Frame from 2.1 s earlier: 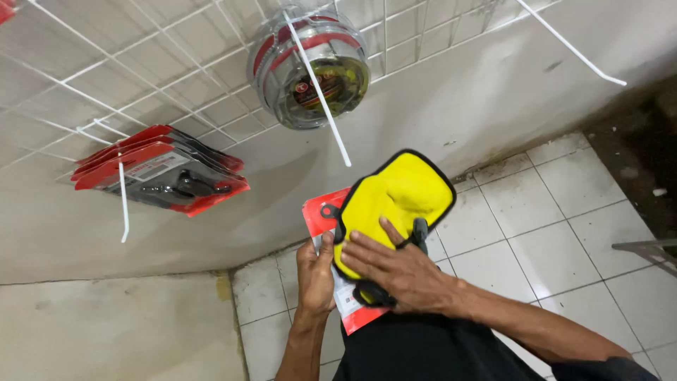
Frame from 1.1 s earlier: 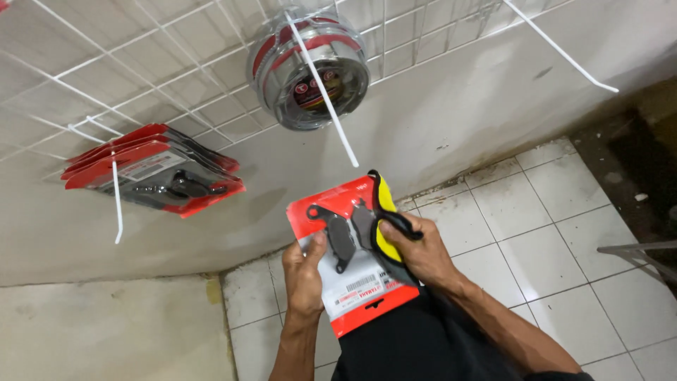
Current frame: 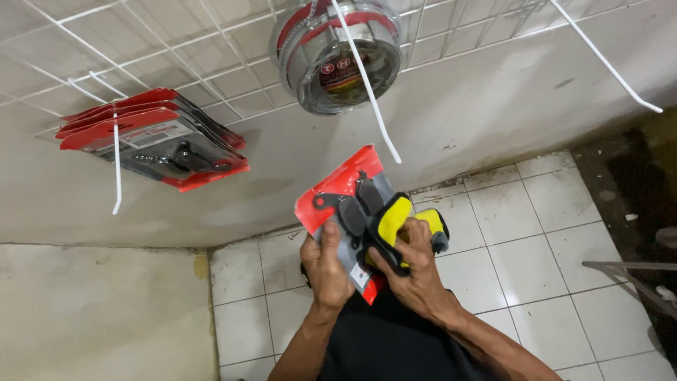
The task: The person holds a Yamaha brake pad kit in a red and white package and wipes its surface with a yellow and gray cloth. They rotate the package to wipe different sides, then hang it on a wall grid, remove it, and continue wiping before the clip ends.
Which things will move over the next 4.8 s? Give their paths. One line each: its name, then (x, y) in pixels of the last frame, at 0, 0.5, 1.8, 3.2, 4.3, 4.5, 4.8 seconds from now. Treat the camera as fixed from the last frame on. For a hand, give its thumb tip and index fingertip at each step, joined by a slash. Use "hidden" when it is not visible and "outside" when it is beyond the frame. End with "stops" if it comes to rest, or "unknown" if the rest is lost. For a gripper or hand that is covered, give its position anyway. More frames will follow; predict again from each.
red and white Yamaha brake pad package: (351, 224) (350, 220) (356, 204) (343, 253) (434, 226) (413, 225) (398, 235)
yellow and gray cloth: (399, 228) (386, 215) (417, 236) (381, 207) (469, 178) (442, 190) (436, 181)
left hand: (330, 228)/(344, 215) (339, 230)/(349, 233) (322, 217)/(337, 212) (346, 244)/(339, 237) (439, 223)/(428, 216) (413, 218)/(405, 212) (386, 221)/(391, 209)
right hand: (373, 254)/(372, 240) (357, 232)/(365, 234) (371, 290)/(372, 274) (364, 220)/(380, 209) (451, 190)/(472, 186) (430, 223)/(450, 189) (425, 196)/(432, 190)

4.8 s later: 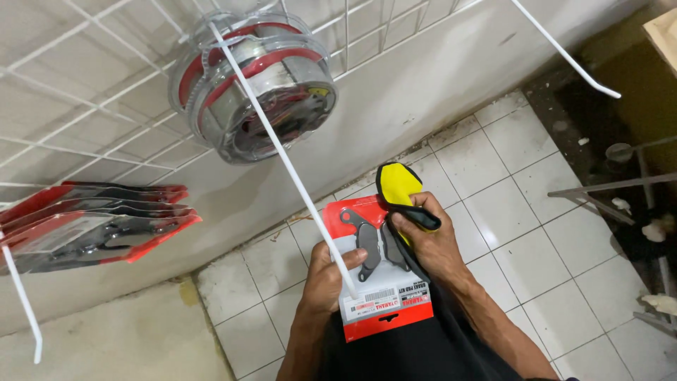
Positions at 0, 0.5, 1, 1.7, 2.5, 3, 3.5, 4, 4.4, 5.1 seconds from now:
red and white Yamaha brake pad package: (376, 269) (370, 270) (373, 271) (380, 266) (383, 265) (386, 264) (384, 263) (367, 241) (377, 259) (383, 265)
yellow and gray cloth: (403, 201) (402, 210) (405, 206) (412, 200) (409, 199) (413, 187) (413, 177) (415, 215) (421, 205) (433, 187)
left hand: (361, 257)/(363, 242) (358, 263)/(361, 256) (374, 275)/(371, 265) (378, 274)/(376, 272) (377, 268)/(375, 262) (380, 271)/(377, 267) (377, 267)/(376, 262) (355, 245)/(354, 230) (370, 264)/(368, 246) (371, 268)/(370, 251)
right hand: (395, 220)/(401, 211) (383, 233)/(406, 191) (386, 236)/(389, 228) (390, 231)/(393, 226) (396, 225)/(394, 220) (395, 216)/(401, 206) (387, 206)/(397, 190) (402, 234)/(404, 237) (409, 222)/(406, 221) (422, 195)/(416, 195)

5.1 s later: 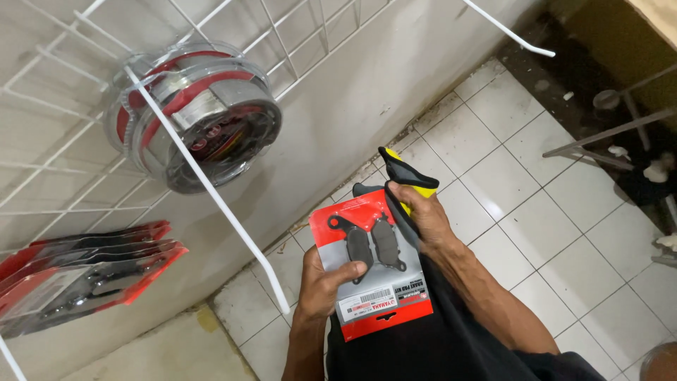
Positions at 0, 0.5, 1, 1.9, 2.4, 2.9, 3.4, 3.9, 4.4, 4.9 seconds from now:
red and white Yamaha brake pad package: (370, 264) (369, 267) (370, 266) (356, 246) (358, 248) (369, 260) (371, 266) (359, 250) (368, 267) (353, 261)
yellow and gray cloth: (407, 178) (409, 184) (410, 187) (412, 225) (410, 223) (414, 201) (417, 180) (403, 203) (404, 182) (374, 177)
left hand: (359, 269)/(356, 252) (359, 273)/(357, 256) (359, 271)/(355, 252) (347, 251)/(341, 232) (347, 253)/(341, 233) (356, 266)/(354, 248) (359, 272)/(357, 254) (348, 255)/(343, 238) (357, 270)/(356, 259) (340, 266)/(338, 249)
right hand: (398, 188)/(393, 188) (392, 196)/(393, 191) (393, 196)/(388, 193) (396, 241)/(397, 241) (398, 238)/(394, 235) (398, 216)/(398, 219) (402, 193)/(402, 195) (388, 220)/(381, 210) (394, 208)/(403, 211) (372, 202)/(386, 206)

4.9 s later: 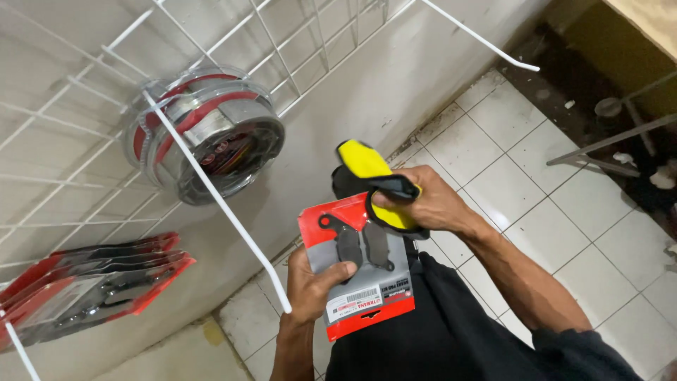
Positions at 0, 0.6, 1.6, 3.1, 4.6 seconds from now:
red and white Yamaha brake pad package: (359, 265) (358, 256) (378, 280) (346, 253) (385, 283)
yellow and gray cloth: (378, 183) (396, 204) (359, 203) (396, 209) (365, 197)
left hand: (347, 269)/(344, 253) (354, 260)/(343, 246) (369, 287)/(366, 275) (341, 261)/(330, 236) (375, 289)/(374, 274)
right hand: (376, 206)/(390, 210) (377, 213)/(391, 224) (364, 231)/(384, 224) (382, 233)/(385, 237) (383, 232)/(403, 222)

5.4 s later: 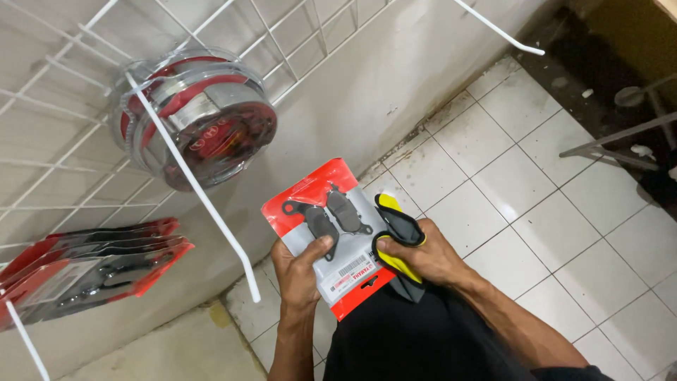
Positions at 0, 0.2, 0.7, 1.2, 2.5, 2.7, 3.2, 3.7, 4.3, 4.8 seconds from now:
red and white Yamaha brake pad package: (333, 237) (350, 240) (325, 232) (334, 229) (338, 246) (330, 236) (325, 228) (335, 232) (337, 233) (335, 241)
yellow and gray cloth: (398, 238) (397, 206) (408, 225) (410, 211) (378, 201) (382, 208) (391, 214) (389, 206) (395, 213) (390, 213)
left hand: (330, 240)/(318, 225) (347, 246)/(335, 226) (326, 237)/(305, 229) (337, 235)/(314, 226) (360, 257)/(348, 235) (347, 250)/(334, 233) (340, 244)/(330, 225) (351, 248)/(348, 243) (351, 250)/(350, 241) (353, 256)/(352, 244)
right hand: (378, 246)/(399, 258) (376, 216)/(401, 231) (385, 220)/(395, 218) (379, 206)/(391, 200) (361, 256)/(365, 239) (373, 263)/(376, 255) (370, 264)/(382, 266) (369, 257)/(374, 249) (367, 277)/(380, 264) (362, 271)/(365, 248)

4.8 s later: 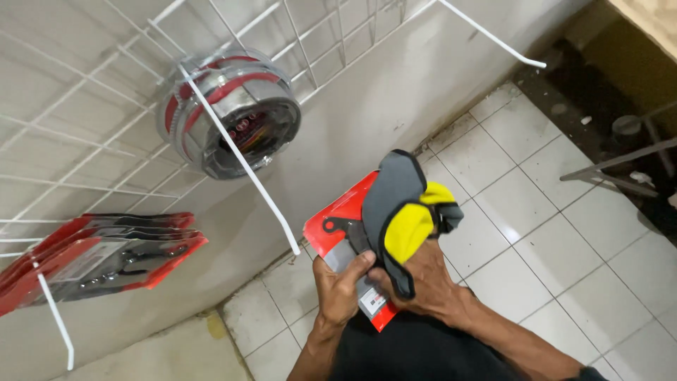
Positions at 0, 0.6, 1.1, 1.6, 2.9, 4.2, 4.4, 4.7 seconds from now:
red and white Yamaha brake pad package: (349, 241) (368, 272) (338, 239) (346, 237) (317, 224) (328, 238) stops
yellow and gray cloth: (404, 217) (403, 215) (389, 224) (393, 218) (382, 221) (411, 235) (406, 231) (411, 220)
left hand: (366, 257)/(365, 245) (377, 273)/(377, 275) (347, 252)/(340, 237) (360, 250)/(358, 242) (340, 240)/(326, 228) (330, 257)/(319, 246) (332, 256)/(319, 243) (326, 254)/(313, 239)
right hand: (374, 271)/(378, 250) (383, 260)/(382, 249) (376, 283)/(383, 271) (381, 265)/(375, 249) (366, 281)/(362, 255) (383, 262)/(379, 248) (394, 236)/(391, 226) (396, 235)/(394, 216)

